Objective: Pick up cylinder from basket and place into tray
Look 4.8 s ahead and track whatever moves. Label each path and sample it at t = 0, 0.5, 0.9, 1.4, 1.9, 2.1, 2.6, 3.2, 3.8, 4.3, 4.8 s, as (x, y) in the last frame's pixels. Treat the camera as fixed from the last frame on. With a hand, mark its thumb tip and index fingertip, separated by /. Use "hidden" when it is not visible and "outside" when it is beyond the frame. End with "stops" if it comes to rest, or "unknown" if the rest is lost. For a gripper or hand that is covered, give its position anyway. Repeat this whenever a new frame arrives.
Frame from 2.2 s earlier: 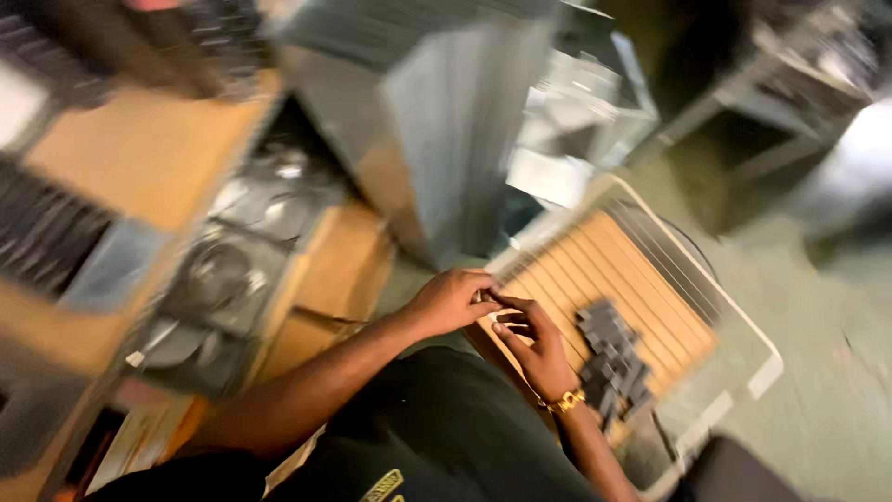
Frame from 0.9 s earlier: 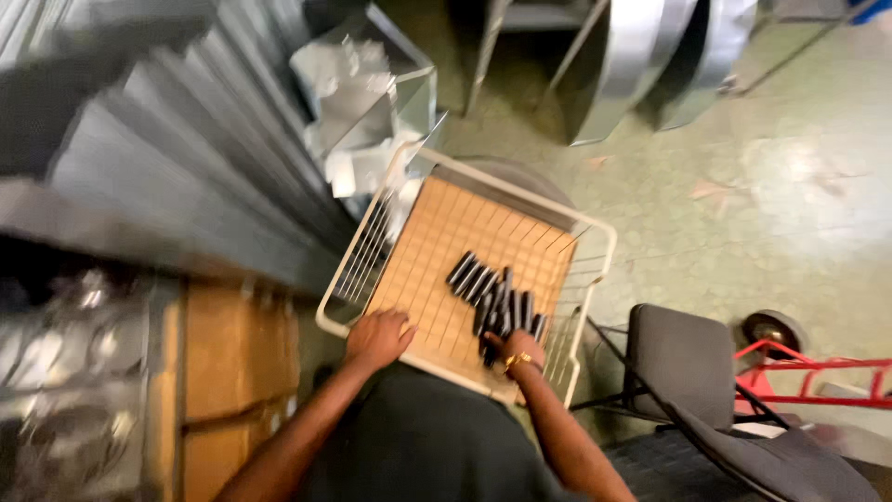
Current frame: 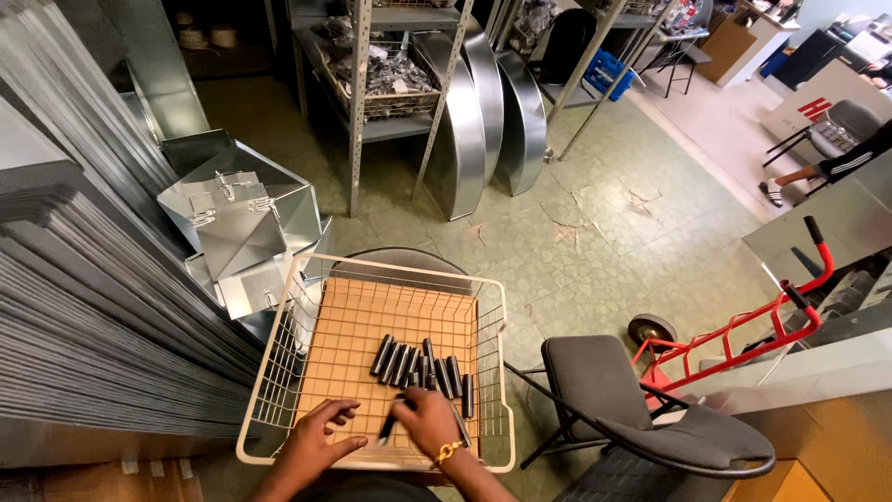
black metal cylinder: (389, 423) (235, 472) outside outside hidden hidden hidden hidden hidden hidden hidden
black metal cylinder: (382, 354) (382, 354) (382, 354) (382, 354) (382, 354) (382, 354) (382, 354) (382, 354) (391, 343) (419, 425) (310, 499)
left hand: (365, 442)/(359, 406) (243, 487)/(242, 456) outside outside outside outside (386, 432)/(385, 427) (391, 347)/(375, 350) (394, 348)/(384, 350) (412, 438)/(411, 435) outside/(300, 492)
right hand: (395, 405)/(396, 418) (231, 470)/(257, 472) outside outside outside (205, 485)/(200, 477) (434, 422)/(441, 425) (452, 414)/(457, 418) (471, 400)/(472, 409) (414, 411)/(426, 421) outside/(317, 493)

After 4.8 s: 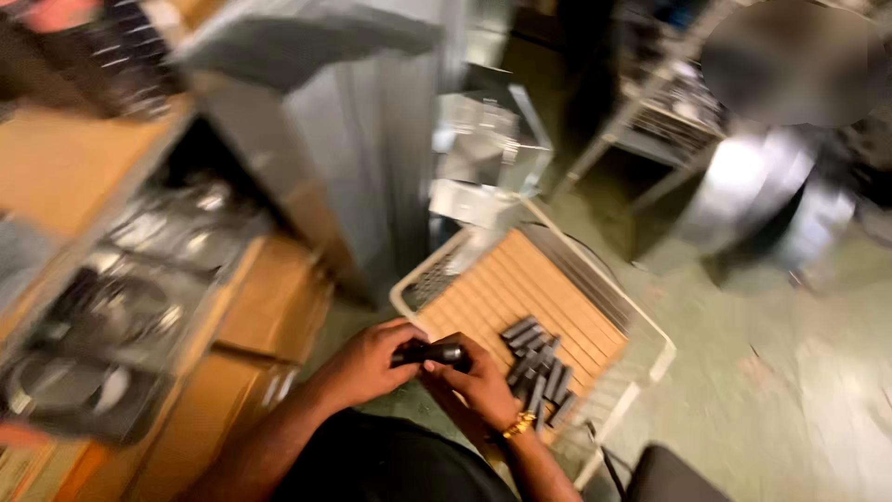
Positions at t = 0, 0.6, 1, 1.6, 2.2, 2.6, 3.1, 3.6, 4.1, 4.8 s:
black metal cylinder: (429, 354) outside outside hidden hidden hidden hidden hidden hidden hidden
black metal cylinder: (517, 328) (517, 328) (517, 328) (517, 328) (517, 328) (517, 328) (517, 328) (517, 328) (522, 324) (489, 349)
left hand: (420, 365)/(426, 345) outside outside outside (35, 261)/(44, 254) (393, 338)/(394, 337) (488, 378)/(492, 363) (507, 327)/(546, 314) (510, 319)/(548, 312) (483, 381)/(509, 305)
right hand: (428, 366)/(434, 356) (325, 286)/(321, 280) (203, 267)/(206, 263) (152, 277)/(155, 273) (244, 307)/(242, 296) (435, 359)/(433, 349) (537, 407)/(547, 399) (527, 402)/(544, 400) (531, 402)/(548, 401) (495, 363)/(485, 348)

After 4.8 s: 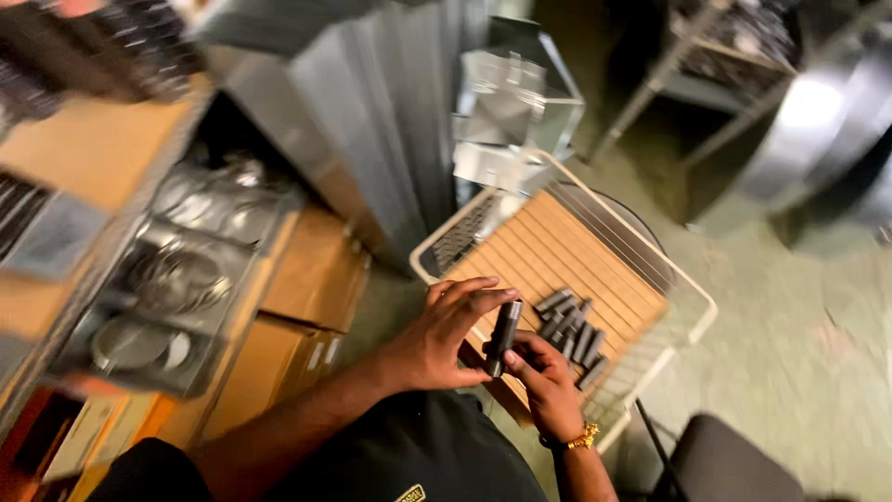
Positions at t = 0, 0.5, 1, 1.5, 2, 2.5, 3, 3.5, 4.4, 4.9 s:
black metal cylinder: (502, 339) (327, 324) outside hidden hidden hidden hidden hidden hidden hidden
black metal cylinder: hidden hidden hidden hidden hidden hidden (552, 328) (566, 319) (471, 327) (249, 359)
left hand: (490, 375)/(512, 299) (288, 360)/(279, 322) outside outside outside (397, 345)/(398, 341) (520, 360)/(538, 335) (546, 347)/(583, 315) (457, 384)/(461, 276) (254, 375)/(247, 340)
right hand: (505, 355)/(496, 339) (333, 347)/(331, 325) (42, 375)/(35, 336) outside (91, 359)/(92, 305) (391, 349)/(413, 314) (543, 403)/(573, 380) (579, 409)/(610, 395) (468, 339)/(462, 327) (311, 363)/(309, 327)

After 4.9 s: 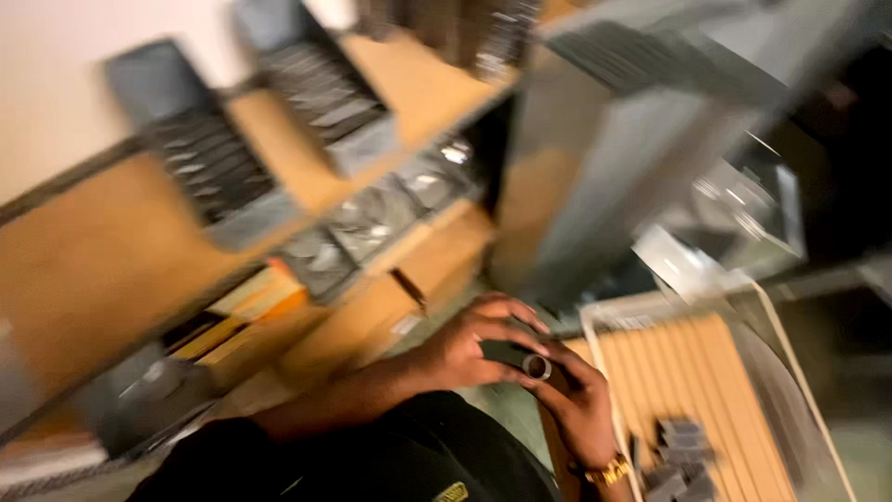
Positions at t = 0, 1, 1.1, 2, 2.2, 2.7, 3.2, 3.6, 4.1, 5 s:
black metal cylinder: (516, 360) (213, 98) hidden hidden hidden hidden hidden hidden hidden hidden
black metal cylinder: hidden hidden hidden (636, 453) (636, 453) (636, 453) (642, 456) (667, 440) (635, 354) (321, 81)
left hand: (532, 383)/(545, 352) (219, 109)/(219, 112) (221, 117)/(223, 124) (511, 340)/(507, 340) (587, 381)/(583, 376) (626, 376)/(618, 364) (629, 387)/(619, 374) (627, 388)/(625, 369) (630, 365)/(641, 343) (309, 94)/(307, 98)
right hand: (526, 381)/(537, 349) (320, 262)/(337, 226) (327, 262)/(345, 229) (538, 364)/(551, 338) (605, 410)/(618, 391) (636, 456)/(649, 461) (634, 457)/(647, 464) (669, 424)/(677, 436) (632, 359)/(642, 357) (519, 218)/(523, 203)

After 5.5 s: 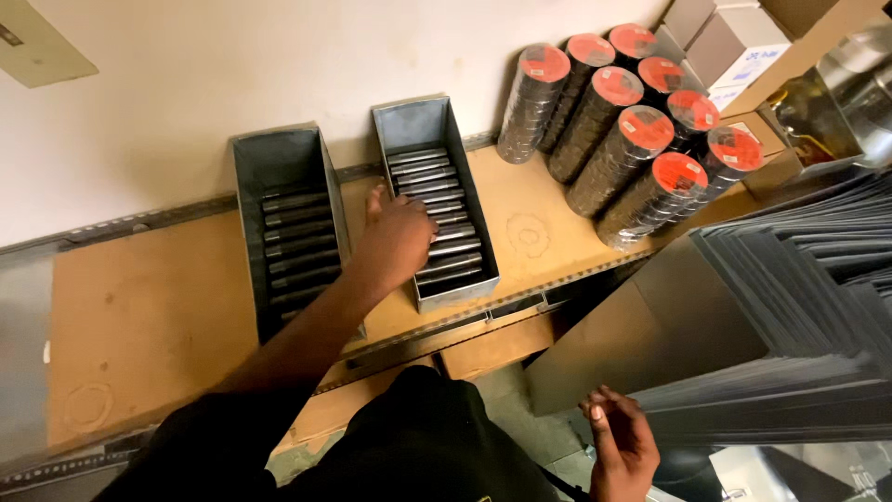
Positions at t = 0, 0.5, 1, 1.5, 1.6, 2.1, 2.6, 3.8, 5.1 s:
black metal cylinder: hidden hidden outside outside outside outside outside (447, 195) hidden
left hand: (418, 246)/(427, 247) (575, 348)/(575, 338) outside outside outside outside outside (453, 213)/(447, 191) outside
right hand: (595, 409)/(602, 392) (616, 460)/(623, 449) outside outside outside outside outside (598, 488)/(605, 463) outside

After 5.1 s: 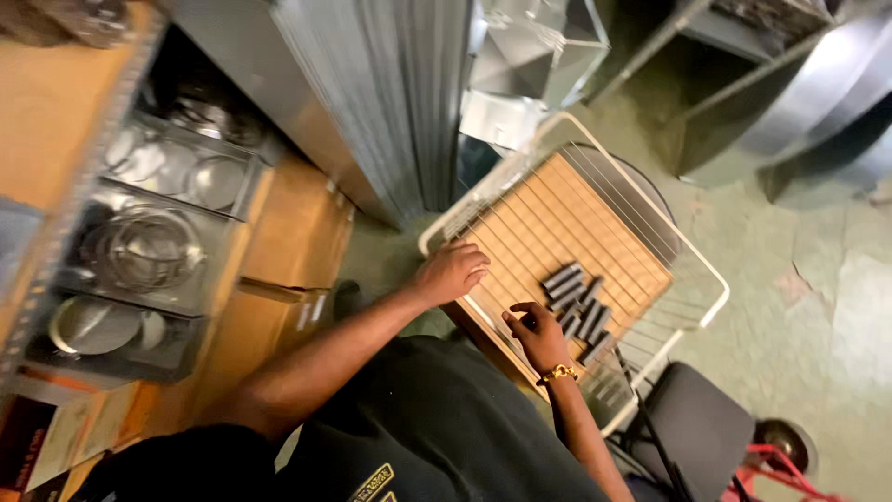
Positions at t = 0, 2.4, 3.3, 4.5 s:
left hand: (486, 273)/(489, 266) outside outside (486, 297)/(492, 279)
right hand: (500, 317)/(509, 312) (283, 161)/(282, 163) (260, 122)/(263, 139) (509, 316)/(547, 291)

